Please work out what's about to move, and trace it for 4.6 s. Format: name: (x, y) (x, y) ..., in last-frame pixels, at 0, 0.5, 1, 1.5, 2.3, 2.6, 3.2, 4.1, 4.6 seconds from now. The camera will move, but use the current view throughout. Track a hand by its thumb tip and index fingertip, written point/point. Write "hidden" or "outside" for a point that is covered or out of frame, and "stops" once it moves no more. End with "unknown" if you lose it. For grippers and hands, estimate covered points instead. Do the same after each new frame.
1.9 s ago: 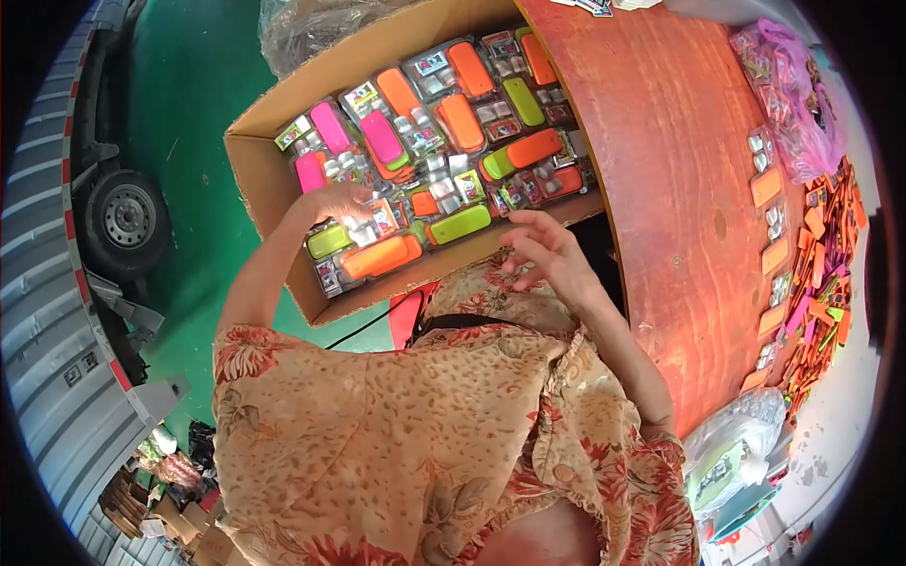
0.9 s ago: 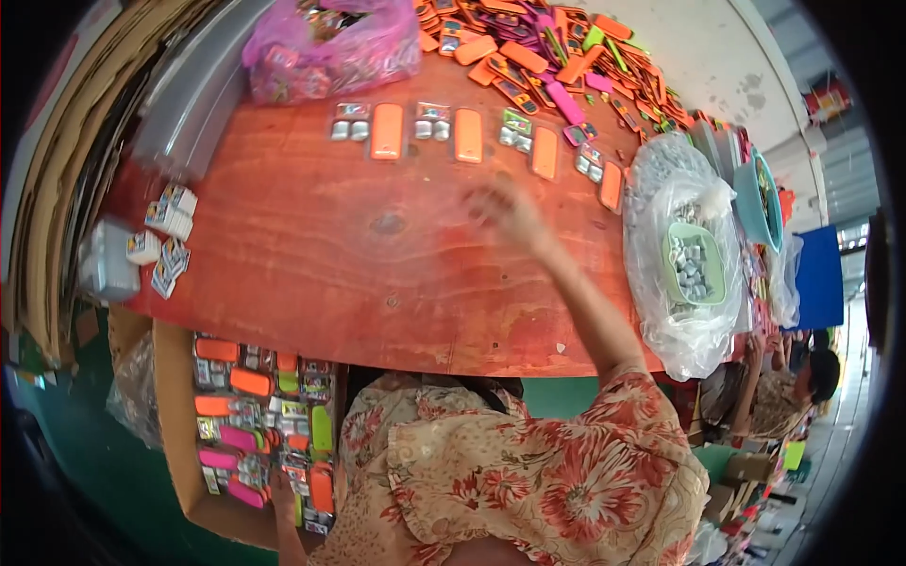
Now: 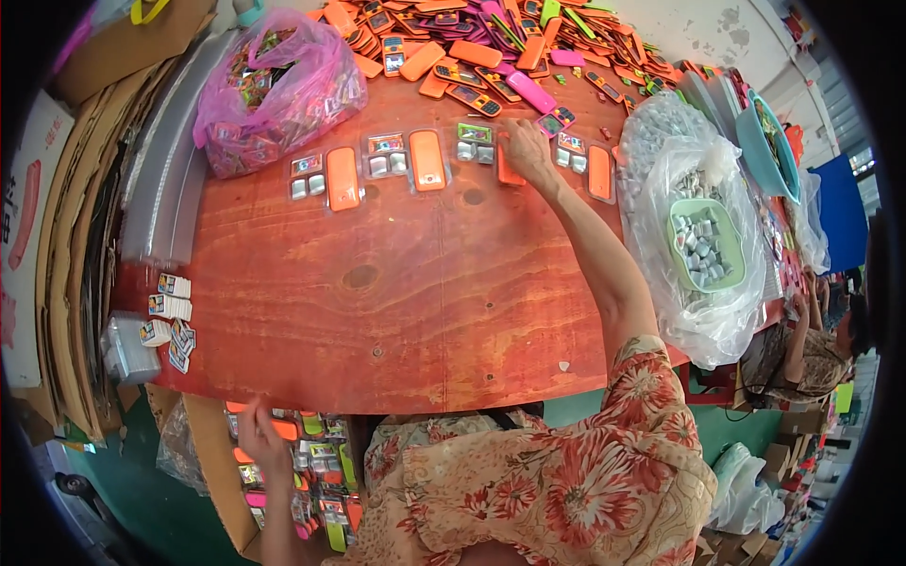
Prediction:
blister pack with orange toy phone: (326, 178) (326, 178) (322, 181) (372, 173) (315, 308) (329, 305) (349, 308) (334, 315) (332, 313)
blister pack with orange toy phone: (408, 158) (408, 158) (408, 158) (438, 177) (444, 266) (453, 269) (463, 274) (460, 304) (427, 321)
blister pack with orange toy phone and green card: (491, 150) (474, 167) (432, 156) (426, 168) (473, 229) (485, 225) (493, 220) (492, 257) (459, 270)
left hand: (262, 411)/(260, 402) (258, 179)/(261, 187) (269, 170)/(270, 178) (314, 160)/(320, 165) (287, 324)/(294, 341) (319, 273)/(314, 270) (349, 288)/(341, 278) (312, 290)/(330, 306) (321, 262)/(342, 264)
right hand: (505, 138)/(508, 126) (491, 146)/(498, 143) (447, 133)/(446, 127) (469, 140)/(464, 141) (514, 217)/(508, 223) (523, 214)/(517, 213) (528, 207)/(519, 207) (526, 241)/(514, 237) (475, 234)/(462, 226)

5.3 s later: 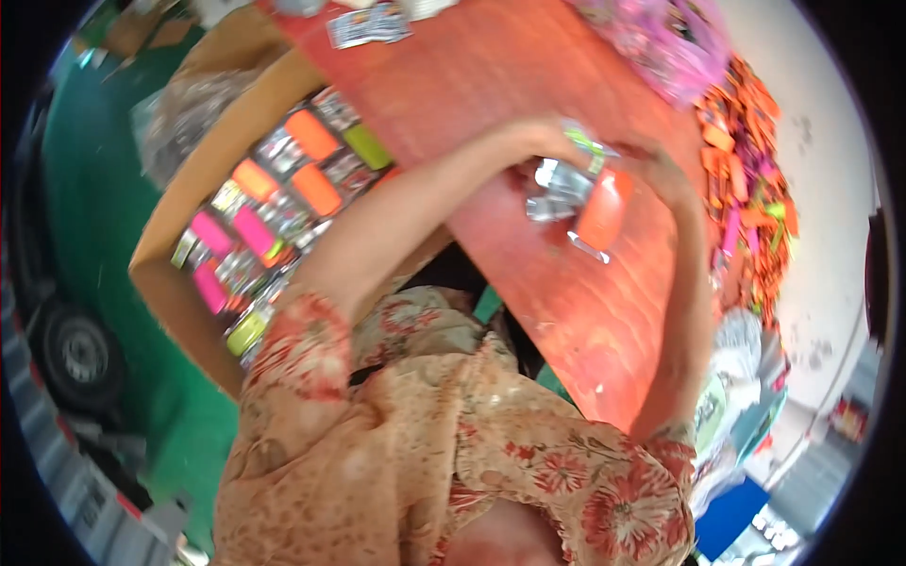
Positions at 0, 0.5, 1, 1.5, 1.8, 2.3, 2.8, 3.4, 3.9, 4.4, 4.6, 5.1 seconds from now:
blister pack with orange toy phone: (580, 198) (577, 194) (588, 199) (621, 232) (625, 251) (599, 280) (397, 242) (236, 237) (210, 241) (199, 265) hidden hidden
blister pack with orange toy phone and green card: (589, 187) (588, 183) (603, 194) (638, 234) (641, 253) (606, 279) (383, 240) (229, 233) (205, 238) (195, 261) (190, 247) (190, 247)
left hand: (604, 178)/(600, 167) (588, 165)/(589, 151) (574, 171)/(559, 121) (624, 215)/(593, 187) (636, 226)/(611, 203) (604, 259)/(600, 248) (354, 217)/(368, 209) (220, 240)/(230, 225) (203, 249)/(205, 248) (205, 277)/(193, 280) (239, 246)/(213, 244) (268, 264)/(261, 260)
right hand: (620, 169)/(612, 153) (608, 176)/(619, 149) (632, 193)/(633, 171) (656, 239)/(656, 219) (657, 257)/(656, 233) (632, 276)/(638, 234) (425, 234)/(439, 184) (266, 228)/(294, 175) (333, 258)/(332, 252) (340, 277)/(334, 272) (361, 269)/(354, 265) (380, 266)/(371, 262)

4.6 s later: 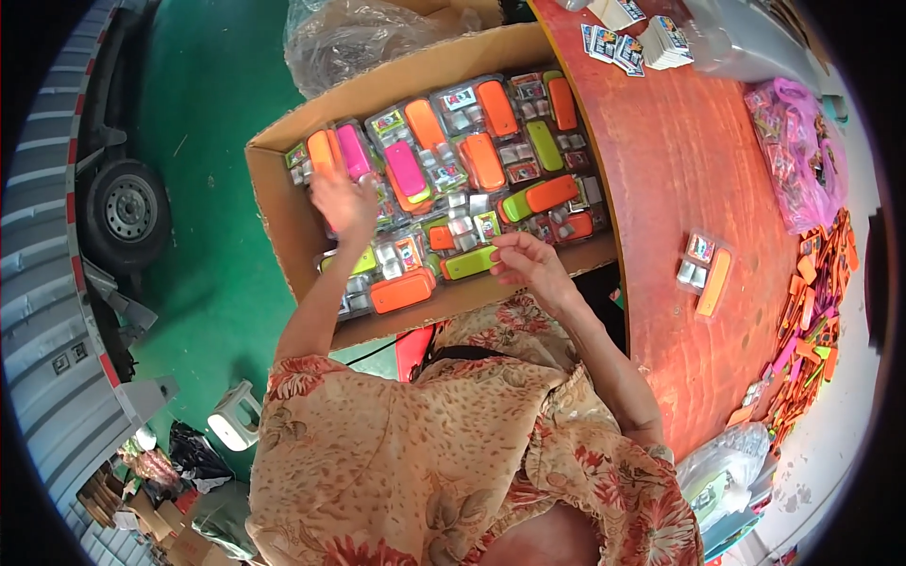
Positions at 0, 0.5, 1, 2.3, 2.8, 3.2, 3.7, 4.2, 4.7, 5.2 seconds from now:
blister pack with orange toy phone: (704, 272) (704, 272) (704, 272) (704, 272) (686, 270) (683, 288) (662, 268) (517, 238) (336, 223) (333, 211)
blister pack with orange toy phone: (745, 406) (745, 406) (745, 406) (727, 315) (682, 258) (681, 279) (658, 258) (518, 236) (334, 221) (329, 208)
left hand: (367, 177)/(340, 164) (388, 208)/(381, 200) (358, 198)/(354, 179) (737, 215)/(693, 218) (704, 246)/(694, 226) (696, 243)/(689, 206) (660, 245)/(642, 217) (487, 225)/(495, 205) (316, 228)/(326, 224) (313, 204)/(316, 208)
right hand: (506, 252)/(497, 245) (526, 257)/(516, 249) (717, 290)/(718, 278) (748, 327)/(746, 320) (715, 270)/(726, 265) (712, 271)/(719, 254) (681, 231)/(683, 198) (617, 209)/(622, 169) (592, 282)/(590, 246) (583, 309)/(584, 276)

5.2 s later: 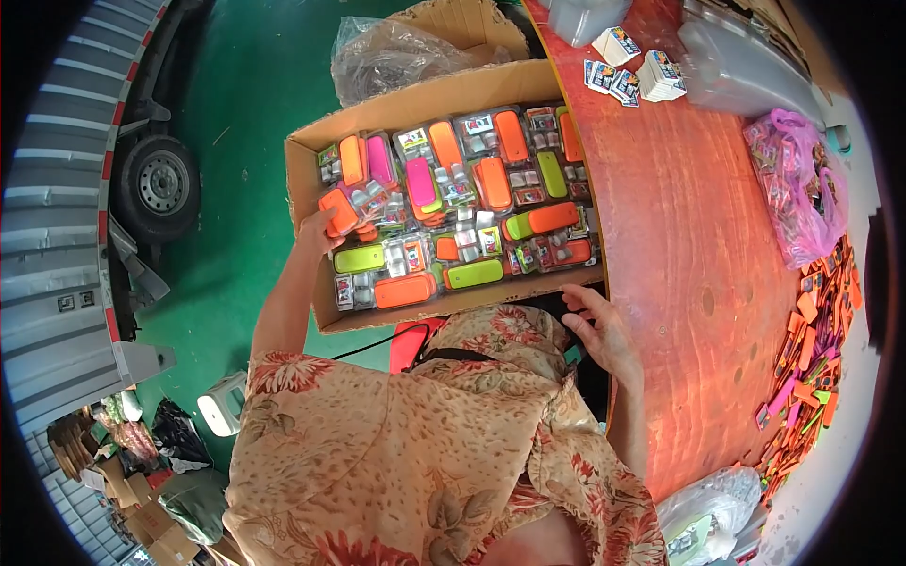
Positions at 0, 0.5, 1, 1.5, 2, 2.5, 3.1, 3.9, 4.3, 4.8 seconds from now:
thick stack of clear plastic trays: (587, 16) (587, 16) (587, 16) (563, 10) (541, 6) (595, 122) (730, 313) (722, 313) stops
magenta toy phone with keypad: (763, 416) (763, 416) (763, 416) (763, 416) (763, 416) (763, 416) (763, 416) (763, 416) (763, 416) (780, 388)
plain magenta toy phone: (781, 395) (781, 395) (781, 395) (781, 395) (781, 395) (781, 395) (781, 395) (781, 395) (781, 395) (799, 364)
left hand: (340, 205)/(343, 210) (333, 210)/(317, 205) (498, 130)/(498, 109) (569, 8)/(538, 19) (525, 2)/(525, 12) (571, 124)/(564, 103) (710, 303)/(707, 280) (600, 11)/(607, 4) (583, 7)/(589, 4) outside
right hand: (570, 321)/(572, 290) (547, 334)/(550, 305) (612, 312)/(622, 293) (641, 336)/(643, 330) (638, 333)/(642, 327) (648, 338)/(652, 331) (704, 375)/(720, 372) (660, 364)/(673, 361) (716, 404)/(731, 411) (769, 378)/(780, 395)

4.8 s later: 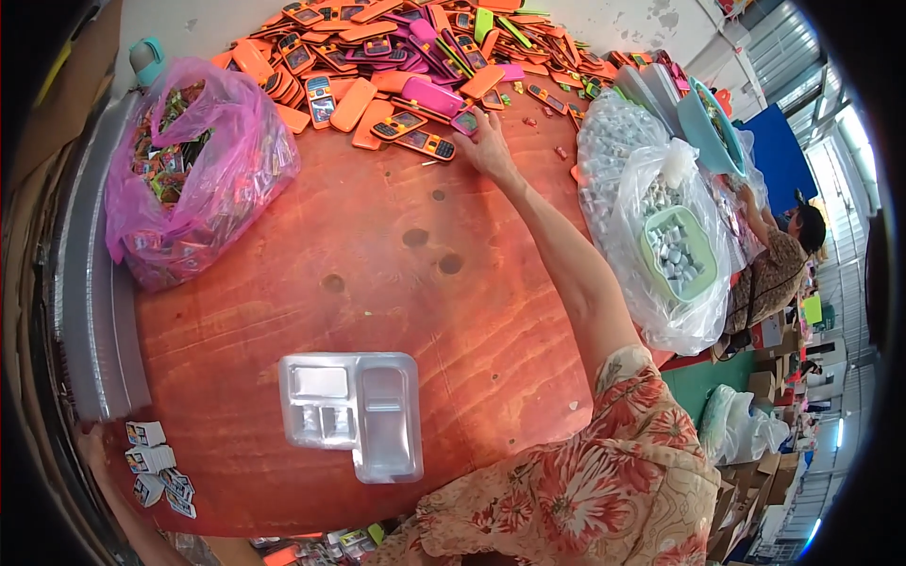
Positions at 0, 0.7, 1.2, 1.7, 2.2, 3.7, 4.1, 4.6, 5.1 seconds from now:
thick stack of clear plastic trays: (354, 412) (354, 412) (354, 412) (354, 412) (354, 412) (354, 412) (354, 412) (354, 412) (340, 389)
clear plastic blister tray: hidden hidden (471, 394) (447, 351) (569, 290) (522, 173) (548, 174) stops
clear plastic blister tray: hidden hidden (460, 381) (438, 339) (449, 317) (515, 263) (521, 245) (571, 241) (569, 242)
right hand: (454, 138)/(477, 109) (535, 292)/(533, 272) (518, 458)/(520, 443) (454, 420)/(452, 408) (541, 314)/(547, 314) (516, 208)/(515, 200) (541, 267)/(544, 240) (542, 285)/(536, 269) (411, 379)/(374, 368)

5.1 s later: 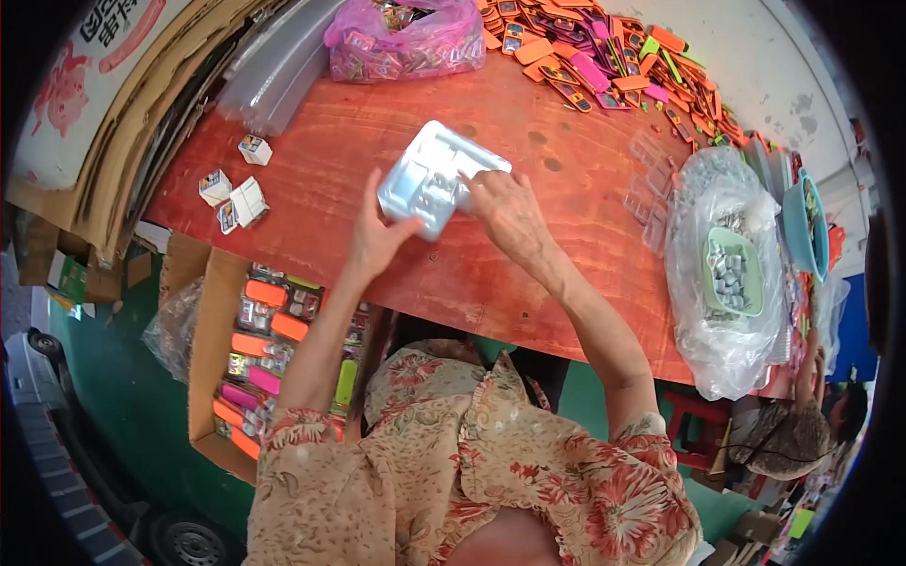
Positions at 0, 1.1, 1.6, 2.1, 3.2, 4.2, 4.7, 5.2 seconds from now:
thick stack of clear plastic trays: (439, 177) (453, 193) (432, 184) (416, 180) (359, 119) stops
thin stack of clear plastic trays: hidden (471, 216) (554, 171) (537, 216) (534, 243) (525, 250) (529, 251) (520, 256)
clear plastic blister tray: hidden hidden hidden hidden hidden (609, 272) (644, 275) (642, 272)
left hand: (421, 219)/(377, 169) (461, 231)/(451, 209) (401, 214)/(428, 214) (389, 213)/(406, 210) (520, 259)/(557, 278) (509, 278)/(528, 276) (519, 291)/(535, 276) (507, 288)/(532, 286)
right hand: (487, 211)/(471, 176) (488, 229)/(497, 231) (551, 232)/(562, 228) (536, 270)/(541, 263) (537, 293)/(536, 290) (625, 298)/(627, 302) (544, 334)/(553, 310) (599, 311)/(610, 290)

